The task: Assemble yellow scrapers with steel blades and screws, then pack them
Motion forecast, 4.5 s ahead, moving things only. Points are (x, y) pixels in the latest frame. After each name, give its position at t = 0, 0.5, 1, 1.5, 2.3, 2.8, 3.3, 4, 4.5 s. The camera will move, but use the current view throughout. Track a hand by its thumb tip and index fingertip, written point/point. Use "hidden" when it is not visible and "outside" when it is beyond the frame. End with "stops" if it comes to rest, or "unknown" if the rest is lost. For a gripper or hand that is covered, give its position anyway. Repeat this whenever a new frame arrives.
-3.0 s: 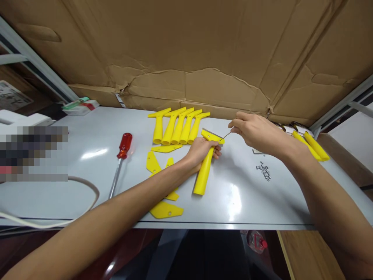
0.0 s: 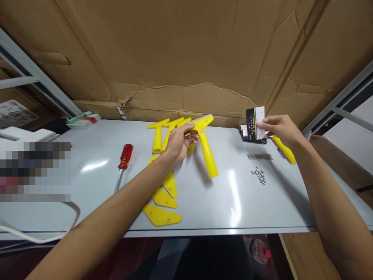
assembled yellow scraper: (206, 145) (201, 126) (207, 126) (212, 125) (218, 127) (237, 150) (238, 154) (246, 140) (301, 147)
black and white packaging card: (255, 124) (239, 134) (236, 134) (239, 133) (239, 145) (231, 144) (223, 141) (233, 128) (287, 131)
left hand: (196, 125)/(194, 127) (180, 122)/(180, 121) (186, 124)/(186, 124) (196, 126)/(195, 128) (200, 121)/(202, 122) (221, 143)/(222, 145) (225, 143)/(222, 142) (216, 136)/(215, 132) (210, 139)/(212, 136)
right hand: (257, 125)/(259, 129) (243, 142)/(244, 140) (237, 138)/(235, 145) (239, 140)/(254, 133) (241, 154)/(240, 124) (232, 152)/(239, 120) (227, 152)/(238, 117) (251, 143)/(239, 126) (291, 139)/(294, 134)

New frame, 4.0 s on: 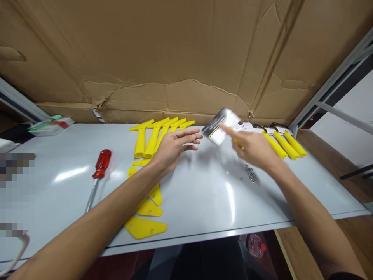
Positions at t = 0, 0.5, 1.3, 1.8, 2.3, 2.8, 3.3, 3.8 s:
assembled yellow scraper: (234, 138) (289, 141) (285, 141) (293, 143) stops
black and white packaging card: (220, 126) (276, 126) (276, 126) (281, 126) stops
yellow clamp plate: (132, 172) (132, 172) (132, 172) (135, 183) (149, 184) (147, 179) (152, 174) (161, 171)
yellow clamp plate: (156, 194) (156, 194) (156, 194) (155, 188) (169, 181) (174, 181) (200, 184) (157, 207)
yellow clamp plate: (149, 208) (149, 208) (149, 208) (148, 203) (149, 198) (151, 190) (160, 182) (160, 182)
yellow clamp plate: (145, 228) (145, 228) (145, 228) (145, 228) (145, 228) (138, 209) (153, 195) (155, 194)
left hand: (201, 136)/(201, 131) (196, 139)/(198, 136) (180, 121)/(185, 116) (144, 213)/(154, 189) (140, 187)/(152, 179) (138, 204)/(147, 177) (136, 197)/(150, 181) (142, 188)/(155, 173)
right hand: (240, 141)/(226, 124) (279, 134)/(282, 129) (282, 121)/(277, 119) (153, 242)/(155, 205) (158, 218)/(161, 210) (200, 197)/(189, 194) (210, 196)/(201, 195) (173, 206)/(165, 208)

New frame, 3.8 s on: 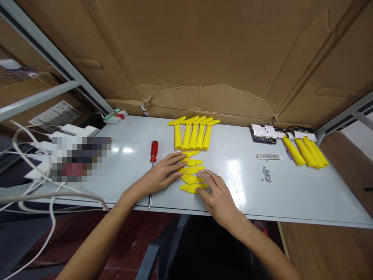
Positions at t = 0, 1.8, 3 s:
red-handled screwdriver: (153, 163) (146, 162) (284, 156)
left hand: (182, 174)/(189, 164) (147, 178)/(151, 170) (198, 231)/(189, 226)
right hand: (204, 190)/(199, 190) (218, 211)/(211, 206) (285, 155)/(287, 152)

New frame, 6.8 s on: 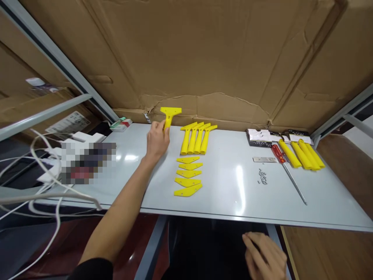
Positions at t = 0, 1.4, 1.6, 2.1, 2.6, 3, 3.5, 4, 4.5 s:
yellow scraper handle: (168, 122) (212, 154) (212, 154) (212, 154) (214, 155) (216, 158) (220, 162) stops
steel scraper blade: hidden (261, 156) (261, 157) (272, 143) (250, 150) (246, 155) (242, 160) (241, 161) (238, 159)
left hand: (170, 130)/(169, 122) (199, 156)/(216, 149) (198, 156)/(215, 150) (199, 156)/(216, 150) (202, 157)/(219, 151) (206, 159)/(218, 154) (210, 165)/(220, 160) stops
right hand: (253, 237)/(242, 231) (264, 158)/(260, 156) (264, 159)/(261, 158) (270, 145)/(272, 146) (246, 157)/(247, 162) (239, 164)/(242, 170) (235, 169)/(237, 168) (235, 170)/(231, 158) (235, 169)/(241, 147)

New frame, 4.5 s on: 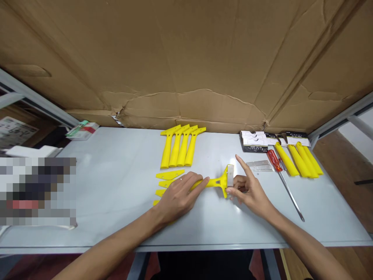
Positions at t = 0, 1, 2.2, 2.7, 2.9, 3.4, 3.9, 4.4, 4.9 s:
yellow clamp plate: (170, 175) (170, 175) (173, 174) (170, 177) (169, 177) (165, 176) (226, 220) (232, 209) (238, 183)
steel scraper blade: (230, 178) (226, 183) (226, 179) (227, 177) (227, 177) (228, 176) (235, 172) stops
left hand: (197, 186)/(209, 180) (197, 183)/(208, 181) (168, 176)/(174, 176) (165, 174)/(171, 171) (169, 176)/(175, 171) (161, 172)/(165, 170) (207, 200)/(215, 203) (219, 195)/(215, 204) (211, 185)/(216, 179)
right hand: (227, 189)/(234, 159) (226, 198)/(225, 180) (229, 185)/(225, 176) (230, 183)/(227, 173) (230, 183)/(226, 173) (230, 182)/(227, 172) (229, 228)/(228, 200) (225, 223)/(229, 195) (230, 195)/(233, 174)

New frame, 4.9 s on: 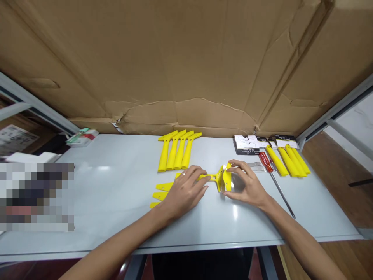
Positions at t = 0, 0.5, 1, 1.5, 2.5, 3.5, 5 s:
yellow clamp plate: (227, 178) (220, 178) (220, 179) (220, 178) (218, 188) (205, 183) (214, 194)
yellow scraper handle: (202, 178) (201, 177) (200, 179) (192, 180) (190, 185) (172, 182) (178, 190)
steel scraper blade: (221, 181) hidden hidden hidden hidden (207, 184) (217, 200)
small dark screw: hidden hidden hidden hidden hidden (247, 181) (219, 193)
left hand: (206, 185)/(210, 179) (201, 181)/(209, 179) (204, 182)/(210, 184) (208, 183)/(221, 177) (209, 186)/(221, 184) (193, 192)/(192, 193) (204, 204)/(210, 210)
right hand: (223, 194)/(226, 173) (217, 196)/(220, 175) (218, 195)/(218, 179) (221, 194)/(216, 174) (226, 188)/(221, 184) (247, 180)/(245, 182) (223, 194)/(222, 190)

